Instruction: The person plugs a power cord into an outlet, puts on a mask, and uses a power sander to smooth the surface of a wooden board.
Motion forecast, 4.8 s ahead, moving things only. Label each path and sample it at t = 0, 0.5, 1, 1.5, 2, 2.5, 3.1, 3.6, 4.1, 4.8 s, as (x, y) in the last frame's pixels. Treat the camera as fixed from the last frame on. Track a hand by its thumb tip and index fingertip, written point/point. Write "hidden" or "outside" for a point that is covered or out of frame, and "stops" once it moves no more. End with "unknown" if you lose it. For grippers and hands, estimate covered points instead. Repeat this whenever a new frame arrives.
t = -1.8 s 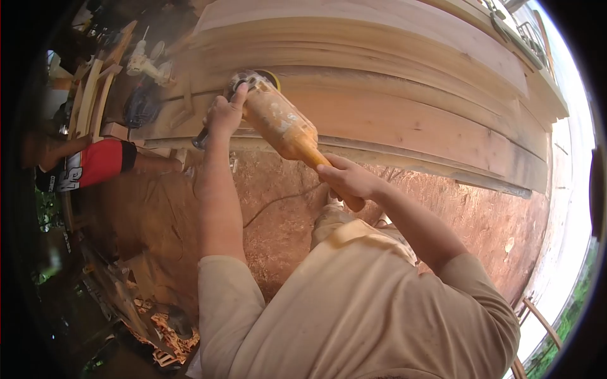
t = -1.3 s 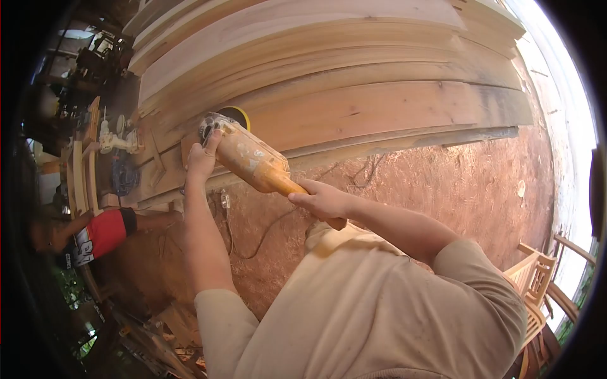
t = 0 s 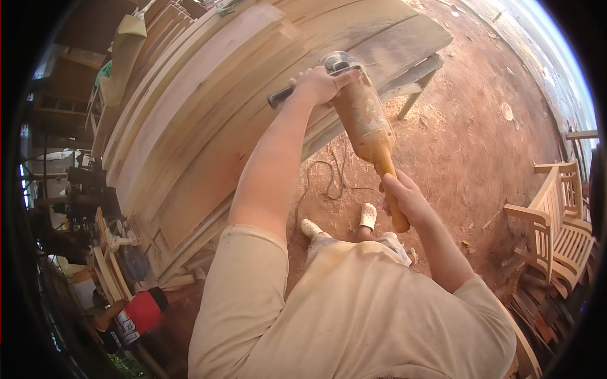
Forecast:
yellow power sander: (362, 118) (315, 171) (226, 230) (184, 253) (195, 230) (268, 164) (346, 114) (299, 165) (282, 174) (405, 51)
left hand: (358, 73)/(329, 85) (303, 132)/(276, 134) (202, 211)/(199, 221) (161, 242)/(167, 247) (166, 210)/(172, 217) (240, 130)/(228, 140) (338, 73)/(314, 92) (260, 165)/(247, 154) (249, 193)/(246, 197) (395, 1)/(391, 3)
right hand: (385, 175)/(379, 177) (352, 225)/(348, 221) (266, 259)/(270, 254) (202, 269)/(212, 264) (215, 252)/(228, 247) (302, 208)/(305, 205) (372, 166)/(366, 173) (340, 200)/(339, 203) (338, 196)/(343, 187) (422, 99)/(430, 92)

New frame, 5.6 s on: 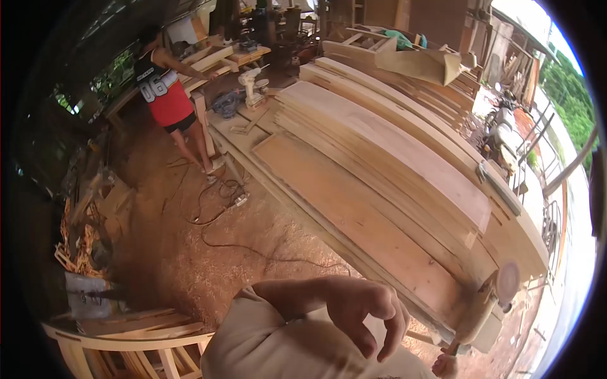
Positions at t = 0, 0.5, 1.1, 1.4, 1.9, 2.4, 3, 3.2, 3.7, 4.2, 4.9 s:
left hand: (365, 355)/(411, 324) (249, 327)/(256, 308) (298, 240)/(296, 290) (378, 309)/(357, 345) (399, 321)/(374, 345) (389, 334)/(360, 345) (382, 342)/(329, 363) (362, 336)/(331, 348) (260, 311)/(281, 326) (279, 296)/(281, 280) (274, 297)/(279, 314)
right hand: (442, 355)/(443, 353) (435, 347)/(447, 346) (434, 354)/(450, 353) (433, 352)/(450, 355) (435, 354)/(449, 357) (435, 353)/(450, 355) (435, 352)/(448, 355) (436, 354)/(451, 354) (436, 354)/(450, 354) (445, 347)/(454, 346) (362, 378)/(345, 378)

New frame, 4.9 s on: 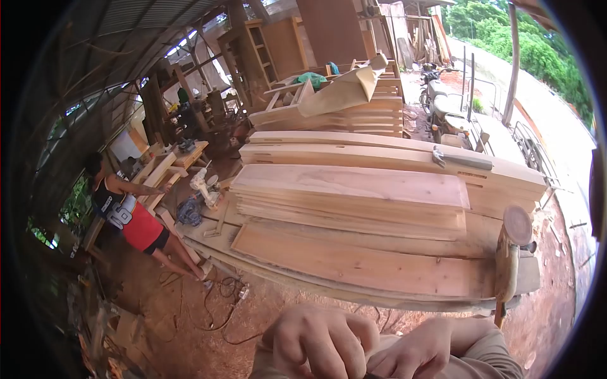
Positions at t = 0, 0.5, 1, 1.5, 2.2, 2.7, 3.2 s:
left hand: (300, 376)/outside outside outside (419, 378)/(420, 366) outside outside/(431, 375) (365, 313)/(357, 322)
right hand: outside (423, 320)/(417, 311) outside (467, 373)/(463, 366) unknown

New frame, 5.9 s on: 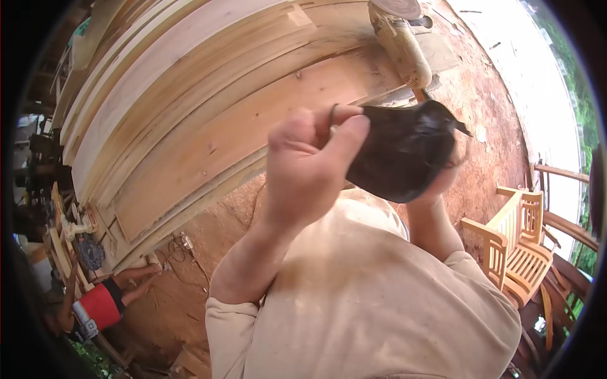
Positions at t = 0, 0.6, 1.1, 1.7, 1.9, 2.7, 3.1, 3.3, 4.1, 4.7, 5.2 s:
yellow power sander: (405, 52) (405, 52) (405, 52) (405, 52) (405, 52) (405, 52) (405, 52) (405, 52) (405, 52) (402, 56) (394, 93)
long reddish wooden board: (228, 133) (228, 133) (228, 133) (228, 133) (228, 133) (228, 133) (213, 153) (218, 153) (237, 152) (240, 135) (227, 137)
black face mask: (403, 152) (268, 150) (309, 145) (391, 170) stops
left hand: (364, 116)/(366, 118) (218, 142)/(221, 155) (179, 186)/(184, 200) outside/(251, 346) outside (128, 220)/(132, 227) (129, 219)/(131, 227) (128, 226)/(129, 235) (132, 200)/(134, 205) (220, 139)/(213, 148) (426, 17)/(399, 26)
right hand: (448, 130)/(427, 114) (320, 124)/(300, 124) (347, 118)/(328, 113) (432, 187)/(438, 185) (395, 175)/(397, 168) (356, 90)/(370, 81) (348, 89)/(373, 81) (356, 83)/(376, 86) (337, 87)/(356, 68) (416, 118)/(415, 112) (416, 138)/(421, 131)

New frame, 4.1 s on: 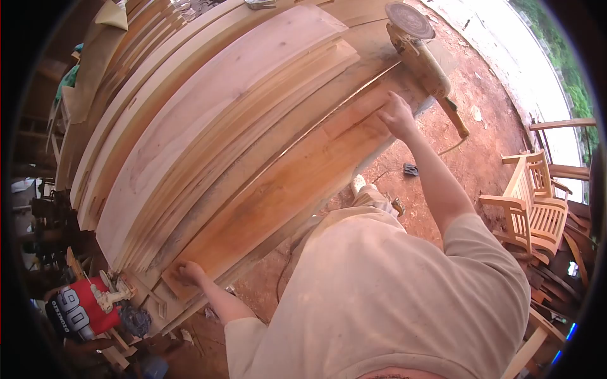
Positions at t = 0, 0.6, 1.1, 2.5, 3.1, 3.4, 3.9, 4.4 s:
yellow power sander: (424, 68) (418, 69) (414, 103) (349, 186) (416, 148) (425, 149) (444, 138) (414, 155)
long reddish wooden board: (289, 185) (283, 167) (265, 172) stops
left hand: (178, 257)/(180, 261) (287, 175)/(276, 185) (466, 52)/(444, 57) (305, 226)/(292, 224) (406, 179)/(391, 183) (523, 238)/(504, 224) (537, 241)/(510, 244) (379, 222)/(365, 223)
right hand: (384, 109)/(394, 89) (444, 123)/(441, 117) (443, 139)/(445, 132) (421, 191)/(410, 190) (463, 168)/(452, 174) (466, 172)/(458, 180) (472, 168)/(465, 178) (444, 196)/(435, 205)

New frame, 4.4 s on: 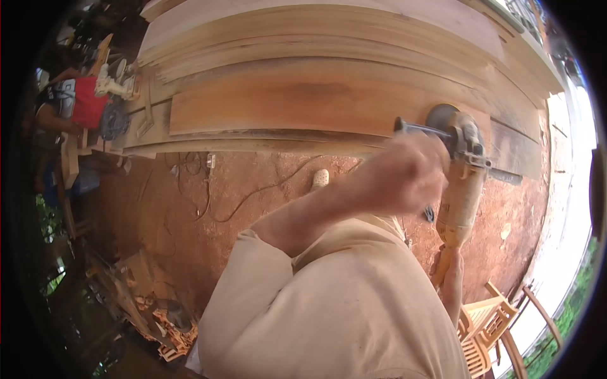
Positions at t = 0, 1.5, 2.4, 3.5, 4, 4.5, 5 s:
yellow power sander: (462, 194) (465, 199) (446, 189) (345, 145) (455, 161) (494, 170) (442, 154)
left hand: (434, 194)/(421, 184) (452, 147)/(446, 143) (423, 126)/(420, 124) (295, 110)/(282, 103) (424, 97)/(417, 90) (476, 113)/(471, 101) (412, 96)/(404, 86)
right hand: (457, 245)/(443, 246) (453, 256)/(444, 251) (439, 247)/(424, 246) (382, 221)/(372, 208) (454, 231)/(444, 219) (489, 230)/(478, 224) (440, 228)/(428, 217)

